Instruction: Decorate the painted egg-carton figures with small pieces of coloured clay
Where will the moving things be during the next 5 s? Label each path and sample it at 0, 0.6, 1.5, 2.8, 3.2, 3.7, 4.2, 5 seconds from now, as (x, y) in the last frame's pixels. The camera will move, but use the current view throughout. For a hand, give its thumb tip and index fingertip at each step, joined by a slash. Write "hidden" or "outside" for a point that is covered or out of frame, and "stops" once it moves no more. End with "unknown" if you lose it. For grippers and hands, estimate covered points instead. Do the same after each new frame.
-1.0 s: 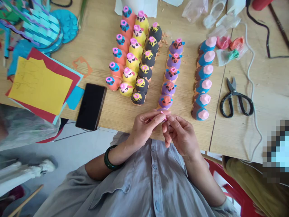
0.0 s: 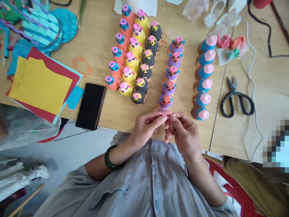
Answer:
small pink clay piece: (163, 115) (167, 116) (167, 114) (171, 118) (169, 117) stops
left hand: (167, 116)/(171, 112) (166, 115)/(169, 111) (164, 112)/(169, 109) (168, 121)/(174, 117) (167, 119)/(171, 116) (169, 119)/(173, 117) (169, 118)/(171, 120) (165, 116)/(167, 121)
right hand: (171, 116)/(169, 119) (172, 115)/(170, 118) (174, 115)/(168, 120) (172, 116)/(170, 118) (170, 120)/(167, 115) (171, 122)/(165, 113) (171, 122)/(163, 112) (170, 116)/(168, 121)

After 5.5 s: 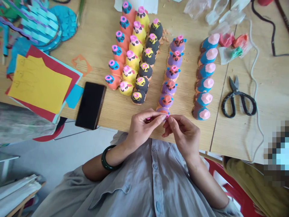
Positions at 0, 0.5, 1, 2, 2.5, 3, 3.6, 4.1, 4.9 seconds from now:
small pink clay piece: (167, 117) (167, 116) (168, 116) (166, 112) (167, 109) (166, 109) (176, 85) (173, 83) (170, 82)
small pink clay lump: (148, 119) (149, 119) hidden hidden hidden (144, 111) hidden hidden hidden
left hand: (168, 117)/(169, 117) (165, 113)/(169, 115) (167, 116)/(168, 116) (163, 111)/(169, 109) (161, 111)/(166, 106) (164, 107)/(165, 109) (158, 100)/(164, 103) (154, 103)/(160, 105) (156, 104)/(161, 105)
right hand: (169, 117)/(166, 122) (171, 115)/(167, 121) (169, 116)/(168, 121) (167, 111)/(165, 116) (170, 108)/(166, 114) (167, 107)/(164, 111) (176, 84)/(175, 88) (176, 81)/(172, 84) (182, 87)/(171, 79)

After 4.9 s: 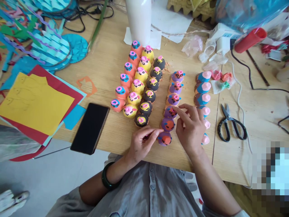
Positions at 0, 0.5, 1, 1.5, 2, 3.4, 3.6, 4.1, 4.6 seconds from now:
small pink clay lump: hidden hidden hidden (159, 140) hidden (170, 152) (170, 153) (170, 154) (172, 156)
left hand: (159, 131)/(164, 131) (159, 131)/(164, 131) (157, 130)/(163, 129) (152, 125)/(172, 121) (176, 155)/(173, 152) (172, 155)/(173, 154) (175, 158)/(175, 149) (173, 158)/(175, 149) (174, 160)/(176, 148)
right hand: (183, 115)/(173, 107) (186, 117)/(176, 108) (186, 119)/(174, 109) (164, 143)/(162, 137) (174, 154)/(170, 154) (176, 156)/(169, 161) (176, 157)/(170, 160) (175, 156)/(170, 159) (176, 157)/(171, 158)

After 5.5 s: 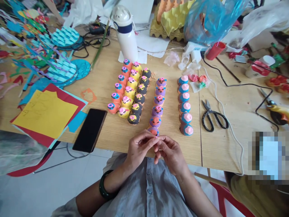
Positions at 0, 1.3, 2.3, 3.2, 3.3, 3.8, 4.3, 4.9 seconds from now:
small pink clay lump: (157, 137) (155, 139) (156, 138) (162, 140) (163, 139) (156, 139) (151, 134) hidden
left hand: (158, 138)/(158, 141) (153, 136)/(155, 146) (158, 141)/(160, 141) (158, 143)/(159, 137) (158, 143)/(162, 139) (156, 140)/(157, 140) (152, 135)/(152, 135) (158, 130)/(156, 133)
right hand: (158, 140)/(155, 143) (158, 140)/(156, 142) (159, 141)/(158, 138) (161, 141)/(160, 141) (161, 141)/(159, 141) (163, 137)/(161, 140) (162, 130)/(160, 132) (167, 128)/(162, 127)

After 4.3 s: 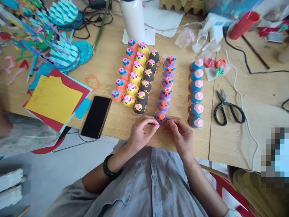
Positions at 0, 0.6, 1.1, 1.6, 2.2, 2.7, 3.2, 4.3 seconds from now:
small pink clay lump: (157, 125) hidden hidden (165, 127) (163, 123) (163, 124) (162, 126) (165, 125)
left hand: (158, 125)/(158, 126) (166, 120)/(163, 124) (163, 119)/(166, 123) (166, 121)/(165, 130) (165, 122)/(168, 126) (167, 125)/(168, 131) (164, 120)/(170, 130) (167, 126)/(169, 127)
right hand: (170, 121)/(167, 123) (176, 120)/(170, 118) (178, 122)/(172, 125) (169, 131)/(167, 124) (168, 131)/(166, 119) (190, 123)/(185, 121) (176, 126)/(172, 124) (168, 127)/(166, 136)

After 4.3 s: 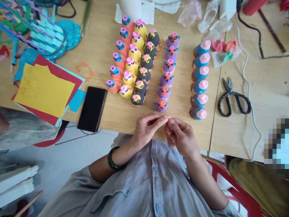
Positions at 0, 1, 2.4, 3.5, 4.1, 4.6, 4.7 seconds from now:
small pink clay lump: (166, 117) (161, 114) (170, 118) (161, 123) (166, 113) (166, 110) (165, 110)
left hand: (168, 119)/(170, 119) (163, 116)/(166, 112) (172, 121)/(173, 119) (166, 124)/(167, 124) (168, 118)/(171, 110) (166, 110)/(169, 106) (168, 112)/(169, 104)
right hand: (169, 119)/(167, 129) (180, 117)/(177, 115) (174, 118)/(172, 128) (169, 123)/(166, 134) (169, 114)/(168, 120) (170, 109)/(168, 114) (169, 109)/(168, 114)

